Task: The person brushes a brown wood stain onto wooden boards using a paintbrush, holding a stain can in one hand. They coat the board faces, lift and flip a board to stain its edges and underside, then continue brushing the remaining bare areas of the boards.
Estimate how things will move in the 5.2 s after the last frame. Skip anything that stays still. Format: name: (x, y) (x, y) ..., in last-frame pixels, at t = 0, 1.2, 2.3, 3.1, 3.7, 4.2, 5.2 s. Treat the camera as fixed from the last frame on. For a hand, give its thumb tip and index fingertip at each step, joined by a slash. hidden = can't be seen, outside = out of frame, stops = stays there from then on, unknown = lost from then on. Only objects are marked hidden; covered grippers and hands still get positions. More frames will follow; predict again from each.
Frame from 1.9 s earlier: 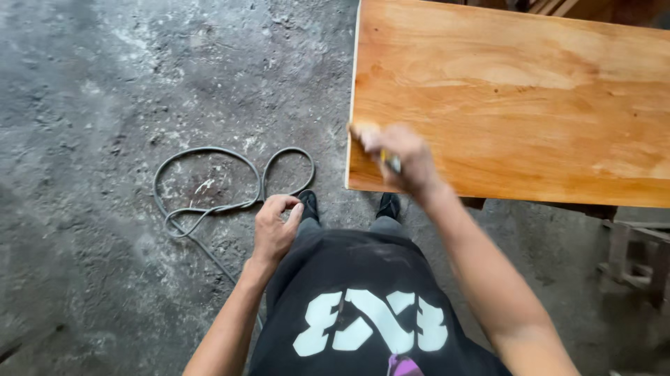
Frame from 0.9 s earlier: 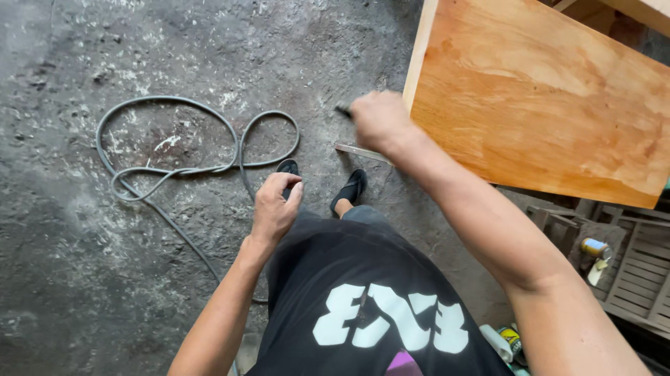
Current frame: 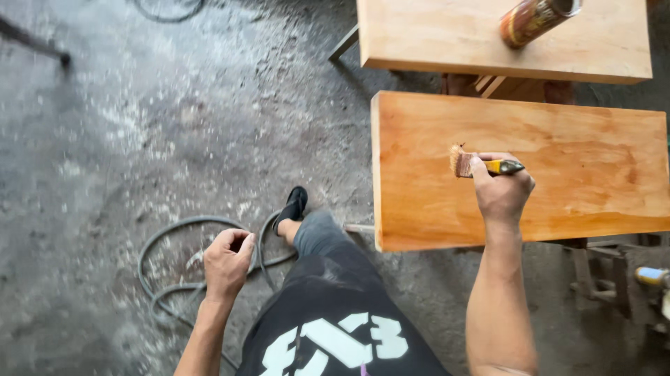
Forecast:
yellow-handled paintbrush: (485, 165) outside (411, 106) (339, 161) (329, 87) (335, 88) (334, 181)
left hand: (251, 236)/(248, 236) outside (407, 44)/(415, 39) (424, 46)/(423, 38) (419, 50)/(418, 39) (414, 51)/(416, 39) (410, 55)/(417, 43)
right hand: (478, 157)/(482, 156) outside (413, 111)/(414, 117) (336, 158)/(332, 165) (335, 97)/(335, 102) (331, 89)/(329, 88) (337, 186)/(336, 193)

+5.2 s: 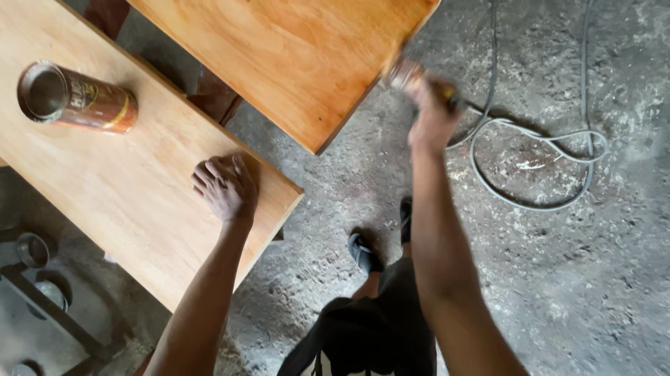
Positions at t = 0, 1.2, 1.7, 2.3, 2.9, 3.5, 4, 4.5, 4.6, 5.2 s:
yellow-handled paintbrush: (422, 86) (369, 162) (455, 64) (460, 129) (437, 97) (593, 6) outside outside outside outside
left hand: (238, 153)/(222, 160) (236, 153)/(222, 159) (236, 152)/(222, 155) (241, 139)/(225, 145) (241, 149)/(231, 148) (268, 126)/(267, 141) outside/(386, 20) outside outside outside
right hand: (425, 77)/(433, 71) (369, 154)/(369, 148) (436, 79)/(443, 75) (457, 128)/(452, 116) (429, 105)/(431, 86) (582, 13)/outside outside outside outside outside

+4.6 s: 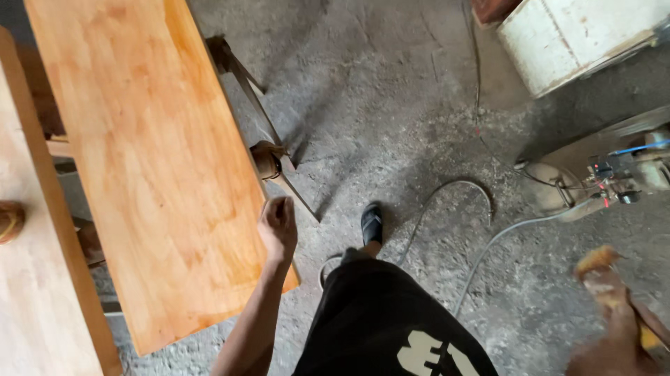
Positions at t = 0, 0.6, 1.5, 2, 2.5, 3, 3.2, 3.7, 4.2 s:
yellow-handled paintbrush: (624, 309) (532, 75) outside outside outside outside outside hidden hidden
orange-stained wooden board: (147, 151) (147, 151) (147, 151) (147, 151) (158, 124) (114, 69) (78, 93) (74, 181) outside
left hand: (290, 201)/(287, 203) (338, 142)/(334, 151) (280, 119)/(273, 130) (240, 88)/(244, 95) (230, 127)/(232, 140) (154, 89)/(174, 96) (50, 88)/(82, 95) outside outside
right hand: (617, 287)/(625, 283) (533, 77)/(536, 71) outside outside outside outside outside outside unknown

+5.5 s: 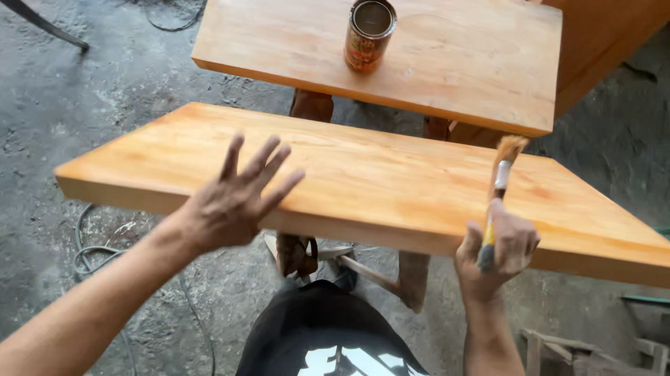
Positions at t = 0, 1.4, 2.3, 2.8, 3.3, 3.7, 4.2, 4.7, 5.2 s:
yellow-handled paintbrush: (497, 204) (497, 255) (379, 5) (433, 11) (441, 123) (423, 351) outside outside outside
orange-stained wooden board: (361, 188) (351, 203) (344, 236) stops
left hand: (262, 203)/(295, 168) (300, 244)/(274, 214) (318, 202)/(295, 183) (321, 202)/(297, 183) (267, 227)/(248, 215) (208, 228)/(222, 224) (224, 268)/(238, 264) (314, 267)/(322, 259) (325, 313)/(325, 298)
right hand: (470, 219)/(494, 206) (488, 257)/(497, 249) (381, 2)/outside (433, 2)/(435, 4) (460, 135)/(452, 138) (440, 362)/(434, 357) outside outside outside

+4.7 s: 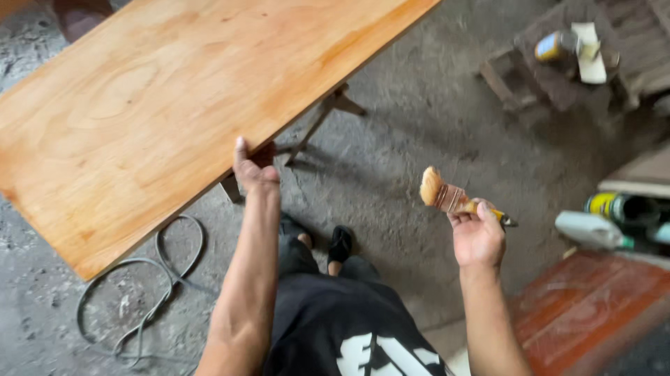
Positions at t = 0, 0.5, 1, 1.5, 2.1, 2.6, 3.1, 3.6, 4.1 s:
yellow-handled paintbrush: (465, 204) (404, 175) (304, 184) (308, 178) (320, 171) (353, 149) (409, 121) (454, 89) (446, 84)
left hand: (235, 133)/(241, 125) (281, 155)/(274, 148) (271, 91)/(253, 79) (267, 93)/(248, 79) (265, 94)/(246, 78) (264, 94)/(246, 78) (267, 96)/(249, 80) stops
right hand: (485, 207)/(480, 203) (419, 171)/(417, 168) (309, 180)/(306, 176) (315, 171)/(314, 170) (343, 156)/(337, 157) (368, 135)/(364, 134) (423, 100)/(426, 99) (451, 93)/(458, 90) (438, 96)/(447, 91)

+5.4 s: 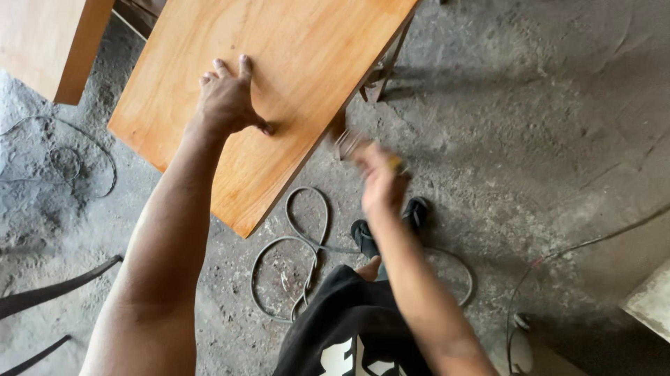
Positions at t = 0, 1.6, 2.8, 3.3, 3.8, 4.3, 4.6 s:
yellow-handled paintbrush: (368, 155) (278, 250) outside outside outside outside outside
right hand: (377, 142)/(370, 147) (283, 239)/(277, 241) outside outside outside outside outside

